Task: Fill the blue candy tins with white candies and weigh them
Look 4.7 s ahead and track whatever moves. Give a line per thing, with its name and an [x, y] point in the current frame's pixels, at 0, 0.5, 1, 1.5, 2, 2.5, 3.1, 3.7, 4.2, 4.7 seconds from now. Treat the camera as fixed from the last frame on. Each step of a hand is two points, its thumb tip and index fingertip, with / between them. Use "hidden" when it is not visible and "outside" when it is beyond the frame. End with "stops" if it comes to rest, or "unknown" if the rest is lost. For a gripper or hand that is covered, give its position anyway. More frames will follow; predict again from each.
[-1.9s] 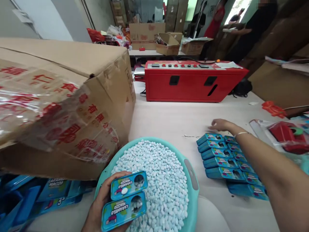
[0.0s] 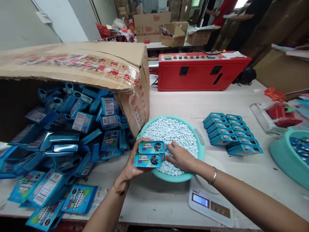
blue candy tin: [152, 148] [169, 142] [169, 140] [169, 138] [164, 138] [162, 139] [183, 146] [220, 168] stops
blue candy tin: [148, 160] [169, 152] [170, 150] [170, 148] [164, 148] [161, 151] [173, 160] [142, 188] [139, 200] [148, 192]
handful of white candies: hidden [185, 133] [185, 136] [185, 132] [186, 130] [177, 137] hidden hidden hidden hidden
left hand: [155, 171]/[148, 141] [169, 160]/[166, 137] [168, 155]/[166, 136] [170, 154]/[167, 135] [169, 156]/[161, 135] [167, 160]/[158, 136] [184, 174]/[175, 138] [148, 194]/[136, 172] [146, 205]/[135, 189] [156, 197]/[146, 185]
right hand: [165, 156]/[165, 151] [188, 118]/[186, 124] [187, 124]/[185, 128] [188, 121]/[188, 124] [189, 123]/[189, 125] [176, 132]/[173, 131] [191, 157]/[186, 151] [225, 176]/[224, 164] [288, 205]/[281, 197] [278, 190]/[269, 183]

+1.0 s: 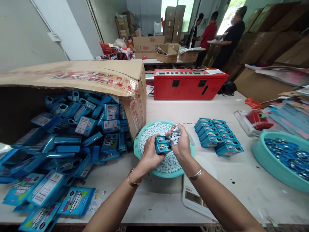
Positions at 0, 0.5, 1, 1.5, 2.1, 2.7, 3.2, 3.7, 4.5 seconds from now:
blue candy tin: [163, 140] [163, 138] [158, 138] [157, 139] [174, 143] [208, 165] stops
blue candy tin: [164, 148] [164, 147] [158, 147] [155, 148] [164, 153] [135, 178] [131, 197] [141, 189] [142, 191]
left hand: [163, 154]/[161, 136] [164, 153]/[161, 135] [163, 154]/[156, 136] [161, 156]/[153, 136] [174, 165]/[168, 137] [144, 184]/[134, 167] [142, 200]/[132, 187] [152, 193]/[142, 183] [150, 196]/[140, 180]
right hand: [176, 124]/[176, 128] [178, 123]/[178, 125] [180, 125]/[180, 127] [169, 133]/[167, 133] [180, 151]/[177, 147] [212, 171]/[212, 161] [261, 191]/[257, 186] [250, 176]/[244, 172] [234, 169]/[230, 161]

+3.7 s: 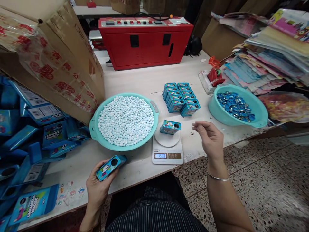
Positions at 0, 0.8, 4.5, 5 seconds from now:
blue candy tin: [170, 128] [170, 128] [196, 119] [197, 118]
right hand: [198, 127]/[195, 125] [187, 124]/[186, 119] [212, 105]/[213, 105] [212, 107]/[215, 105]

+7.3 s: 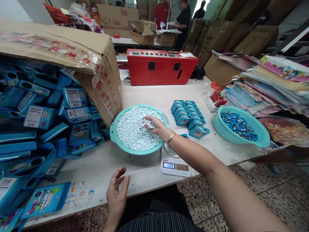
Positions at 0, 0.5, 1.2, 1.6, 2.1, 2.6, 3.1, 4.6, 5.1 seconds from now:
handful of white candies: [149, 125] [193, 123] [194, 128] [196, 127] [199, 129] [194, 131] [195, 131] [193, 129] [204, 130]
left hand: [127, 176]/[123, 169] [155, 169]/[152, 160] [173, 159]/[167, 145] [170, 159]/[164, 146] [161, 164]/[157, 152] [161, 164]/[157, 153] [161, 164]/[156, 152] stops
right hand: [144, 117]/[143, 119] [194, 109]/[192, 115] [199, 117]/[196, 124] [201, 117]/[197, 124] [202, 119]/[200, 125] [202, 119]/[197, 124] [201, 119]/[197, 125] [199, 118]/[195, 125] [207, 120]/[206, 126]

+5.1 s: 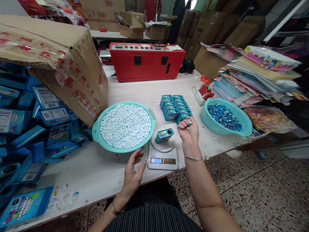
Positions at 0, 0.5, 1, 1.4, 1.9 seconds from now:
blue candy tin: [165, 135] [165, 135] [168, 135] [171, 129] [176, 118]
handful of white candies: [188, 123] [202, 138] [206, 147] [199, 142] hidden
left hand: [144, 161]/[140, 150] [160, 143]/[159, 128] [164, 138]/[169, 133] [169, 130]/[173, 122] [175, 120]/[180, 112]
right hand: [191, 113]/[190, 119] [203, 129]/[203, 135] [209, 138]/[208, 143] [199, 134]/[198, 138] [183, 127]/[181, 128]

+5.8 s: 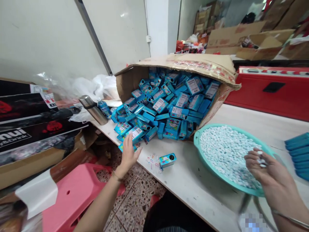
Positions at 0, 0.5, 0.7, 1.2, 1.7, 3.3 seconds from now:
blue candy tin: [167, 160] [167, 160] [167, 160] [167, 160] [167, 160] [232, 147]
blue candy tin: [135, 134] [134, 136] [138, 142] [147, 148] [158, 147] [229, 140]
handful of white candies: hidden hidden hidden [261, 161] [247, 159] hidden
left hand: [141, 148]/[133, 134] [139, 142]/[127, 126] [144, 148]/[136, 135] [146, 144]/[150, 147] [157, 149]/[159, 144] [226, 151]/[231, 135]

